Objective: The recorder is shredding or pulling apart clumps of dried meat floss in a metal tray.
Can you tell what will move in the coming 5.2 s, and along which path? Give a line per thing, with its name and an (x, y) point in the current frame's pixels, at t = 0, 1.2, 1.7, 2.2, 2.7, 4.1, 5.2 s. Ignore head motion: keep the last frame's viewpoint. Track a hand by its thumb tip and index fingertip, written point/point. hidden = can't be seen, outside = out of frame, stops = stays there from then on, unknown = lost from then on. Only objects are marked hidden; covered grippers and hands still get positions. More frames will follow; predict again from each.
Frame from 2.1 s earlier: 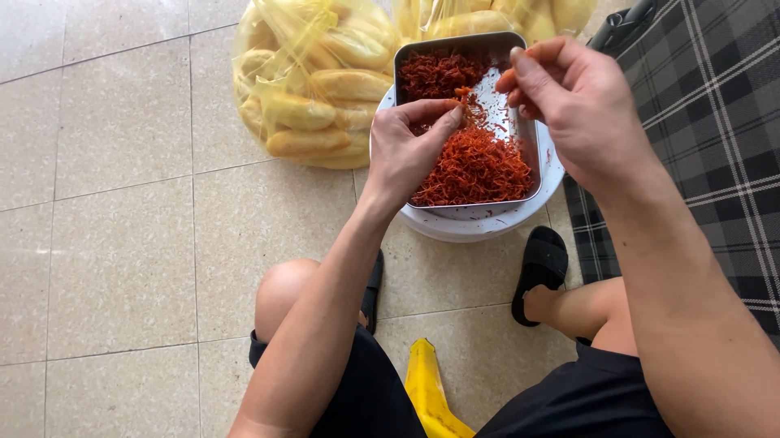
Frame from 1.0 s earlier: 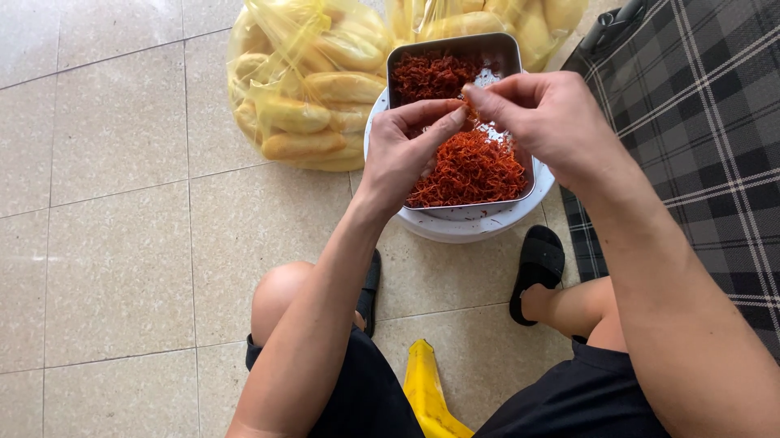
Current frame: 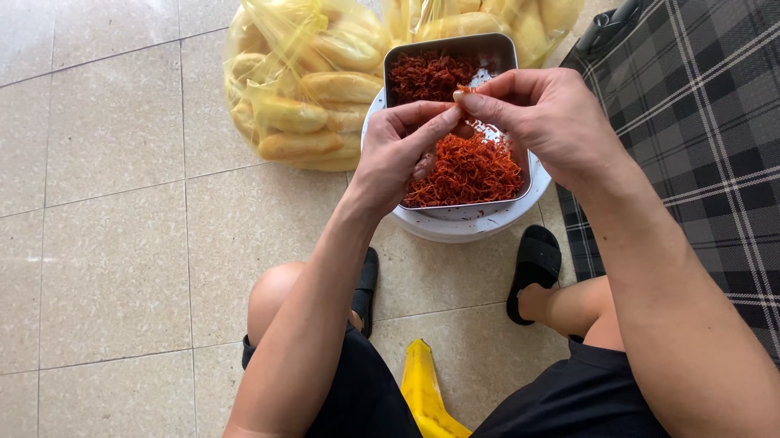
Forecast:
clump of red meat floss: (462, 103) (458, 103) (449, 105) (468, 114) (468, 114) (448, 121) (458, 106)
left hand: (448, 112)/(463, 112) (458, 115)/(466, 109) (439, 113)/(445, 105) (461, 123)/(467, 113) (459, 125)/(467, 116) (436, 104)/(455, 105) (437, 119)/(443, 106)
right hand: (473, 96)/(471, 105) (468, 99)/(471, 107) (494, 79)/(484, 84) (476, 98)/(475, 108) (477, 97)/(476, 113) (461, 114)/(466, 112) (463, 87)/(466, 102)

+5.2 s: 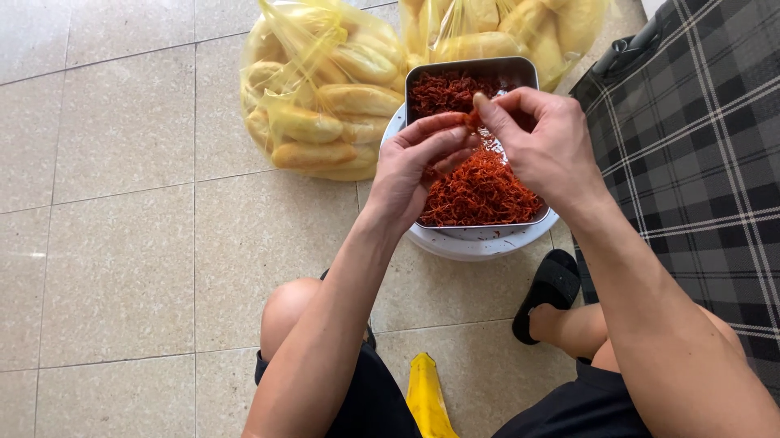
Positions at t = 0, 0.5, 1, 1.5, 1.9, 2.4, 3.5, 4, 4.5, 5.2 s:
clump of red meat floss: (473, 119) (468, 121) (466, 121) (469, 113) (469, 110) (467, 111) (460, 116) (446, 119) (472, 118) (471, 116)
left hand: (452, 131)/(458, 118) (449, 129)/(455, 115) (445, 127)/(448, 113) (447, 121)/(450, 108) (450, 122)/(453, 112) (445, 122)/(451, 105) (441, 122)/(447, 108) (431, 121)/(439, 99) (456, 124)/(468, 115) (457, 129)/(465, 119)
right hand: (480, 101)/(481, 116) (479, 111)/(478, 117) (498, 104)/(491, 88) (501, 90)/(501, 103) (479, 115)/(478, 114) (497, 110)/(485, 101) (497, 111)/(485, 102) (501, 94)/(497, 105) (481, 111)/(482, 111) (477, 116)/(477, 122)

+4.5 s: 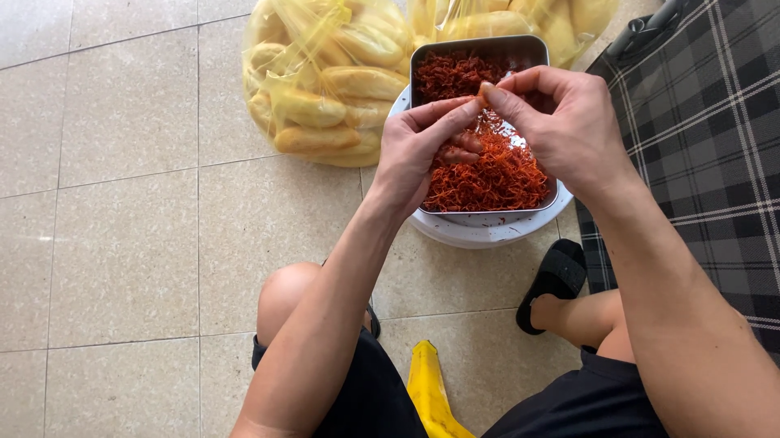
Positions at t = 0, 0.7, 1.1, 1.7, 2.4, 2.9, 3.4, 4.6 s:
left hand: (464, 107)/(477, 99) (465, 113)/(474, 103) (466, 111)/(474, 101) (476, 118)/(483, 111) (469, 114)/(476, 106) stops
right hand: (491, 93)/(493, 94) (487, 99)/(487, 106) (525, 76)/(520, 78) (486, 103)/(489, 105) (499, 100)/(492, 94) (495, 93)/(490, 106) (499, 103)/(493, 98) (499, 97)/(497, 91)

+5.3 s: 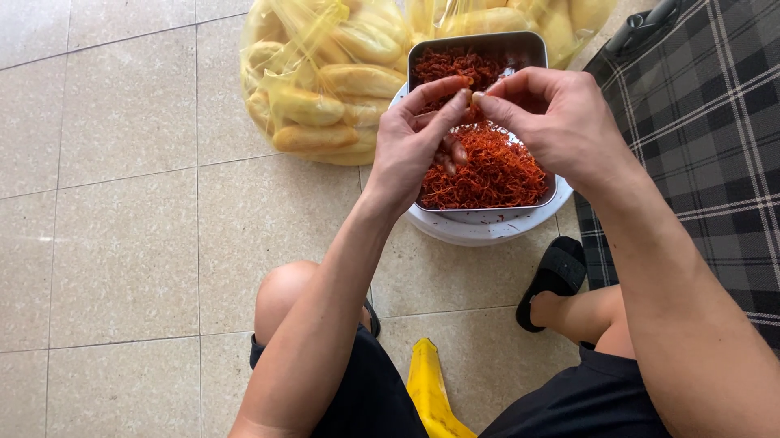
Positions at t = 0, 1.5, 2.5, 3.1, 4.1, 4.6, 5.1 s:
left hand: (458, 101)/(464, 80) (460, 110)/(463, 104) (463, 104)/(456, 99) (471, 107)/(481, 102) (474, 111)/(481, 106) (464, 105)/(472, 98) (466, 106)/(475, 101)
right hand: (485, 100)/(486, 101) (505, 78)/(506, 90) (493, 85)/(490, 90) (490, 88)/(489, 88) (486, 89)/(490, 99) (524, 62)/(518, 59) (504, 73)/(501, 85)

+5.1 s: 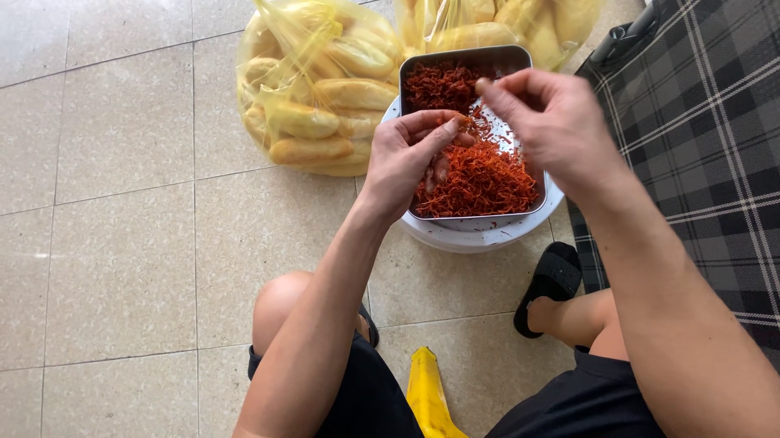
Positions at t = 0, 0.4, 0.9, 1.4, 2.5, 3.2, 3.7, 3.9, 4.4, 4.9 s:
clump of red meat floss: (462, 120) (468, 113) (440, 136) (427, 152) (462, 116) stops
left hand: (452, 122)/(461, 117) (450, 114)/(467, 114) (430, 101)/(460, 126) (411, 100)/(454, 128) (446, 124)/(460, 118) (449, 123)/(465, 124) (438, 116)/(451, 114) (447, 121)/(457, 115) stops
right hand: (486, 91)/(485, 102) (491, 90)/(488, 96) (461, 125)/(469, 124) (450, 164)/(443, 146) (471, 109)/(476, 110) (466, 111)/(468, 114) (476, 107)/(476, 92) (464, 113)/(466, 111) (464, 110)/(466, 123) (485, 106)/(482, 97)

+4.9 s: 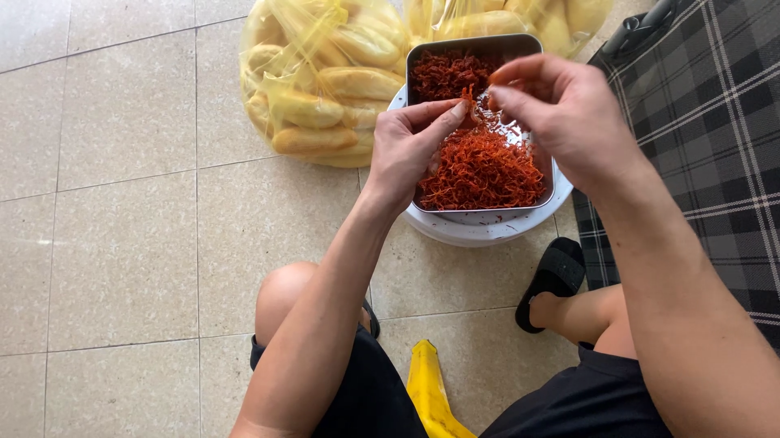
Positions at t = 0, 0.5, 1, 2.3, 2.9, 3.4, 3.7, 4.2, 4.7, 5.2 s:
clump of red meat floss: (468, 102) (467, 97) (472, 109) (470, 101) (476, 106) (485, 111) (477, 104) (470, 103) stops
left hand: (458, 110)/(465, 102) (452, 103)/(462, 97) (466, 117)/(472, 109) (457, 109)/(463, 101) (463, 110)/(465, 100) (474, 123)/(480, 114) (459, 113)/(469, 109) stops
right hand: (498, 94)/(495, 85) (501, 71)/(499, 79) (479, 97)/(480, 95) (515, 68)/(503, 76) (499, 80)/(493, 91) (492, 84)/(487, 91) (492, 83)/(480, 91) (484, 107)/(480, 100) (485, 109)/(480, 100) (483, 113)/(478, 102)

